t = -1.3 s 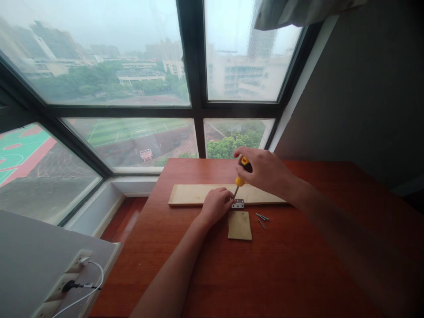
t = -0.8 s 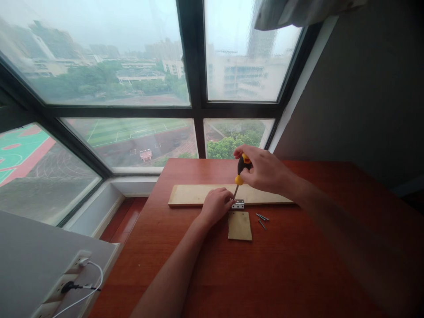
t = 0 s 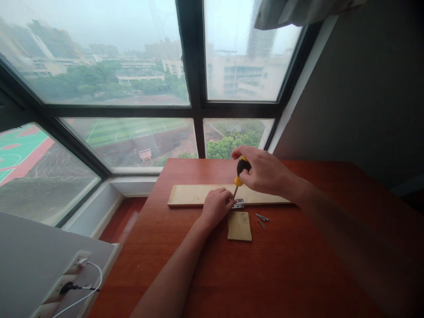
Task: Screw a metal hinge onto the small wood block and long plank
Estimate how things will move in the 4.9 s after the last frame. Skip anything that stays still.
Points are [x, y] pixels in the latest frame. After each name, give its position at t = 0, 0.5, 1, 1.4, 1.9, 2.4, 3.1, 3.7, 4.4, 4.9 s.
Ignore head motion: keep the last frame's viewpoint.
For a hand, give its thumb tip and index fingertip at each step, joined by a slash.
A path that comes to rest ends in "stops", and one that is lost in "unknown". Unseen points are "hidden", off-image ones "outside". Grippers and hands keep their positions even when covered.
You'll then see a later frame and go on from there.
yellow and black screwdriver: [238, 180] [239, 180] [239, 180] [238, 180] [245, 173] [260, 178] [261, 181] [263, 187] [268, 187] [269, 188]
left hand: [235, 202]/[231, 202] [235, 202]/[232, 202] [235, 201]/[232, 202] [235, 202]/[232, 202] [235, 201]/[232, 201] [233, 198]/[231, 200] [231, 197]/[230, 199] [230, 195]/[228, 197] [233, 200]/[232, 202] [232, 197]/[232, 199]
right hand: [242, 170]/[233, 160] [240, 171]/[233, 159] [236, 167]/[238, 162] [241, 170]/[236, 160] [252, 163]/[246, 153] [269, 168]/[263, 160] [271, 170]/[272, 166] [274, 175]/[276, 174] [279, 173]/[282, 174] [280, 175]/[282, 175]

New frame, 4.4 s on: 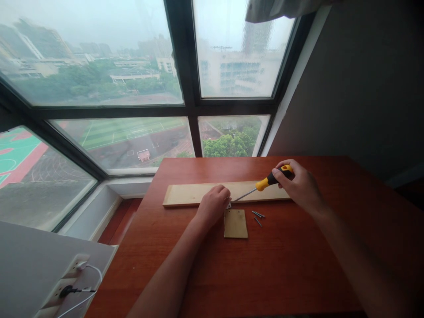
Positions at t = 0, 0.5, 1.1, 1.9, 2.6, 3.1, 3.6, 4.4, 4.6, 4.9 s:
yellow and black screwdriver: [263, 184] [264, 185] [259, 187] [266, 188] [280, 187] [275, 188] [271, 190] stops
metal hinge: [229, 205] [227, 204] [227, 204] [229, 203] [226, 201] [228, 202] [229, 202] [243, 206] [247, 207] [243, 209]
left hand: [229, 198]/[228, 200] [228, 195]/[228, 197] [227, 196]/[228, 198] [230, 195]/[229, 198] [255, 215]/[252, 215] [227, 204]/[226, 205] [225, 208]/[228, 203] [245, 213]/[244, 214] [244, 216]/[245, 215] [235, 225]/[235, 214]
right hand: [274, 170]/[277, 170] [274, 172]/[277, 172] [272, 176]/[275, 176] [279, 175]/[283, 175] [297, 179]/[300, 182] [283, 198]/[274, 190] [270, 192]/[266, 192] stops

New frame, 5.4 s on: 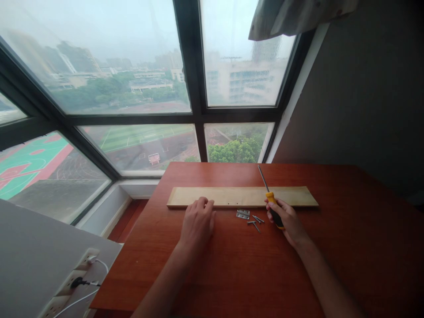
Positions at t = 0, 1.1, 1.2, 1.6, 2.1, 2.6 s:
long wooden plank: [242, 197] [195, 189] stops
small square wood block: hidden [202, 224] [202, 224] [191, 217] [175, 217] [175, 217]
left hand: [213, 212]/[215, 205] [194, 195]/[193, 185] [195, 198]/[195, 187] [204, 225]/[209, 215] [234, 228]/[238, 218] [250, 213]/[248, 211]

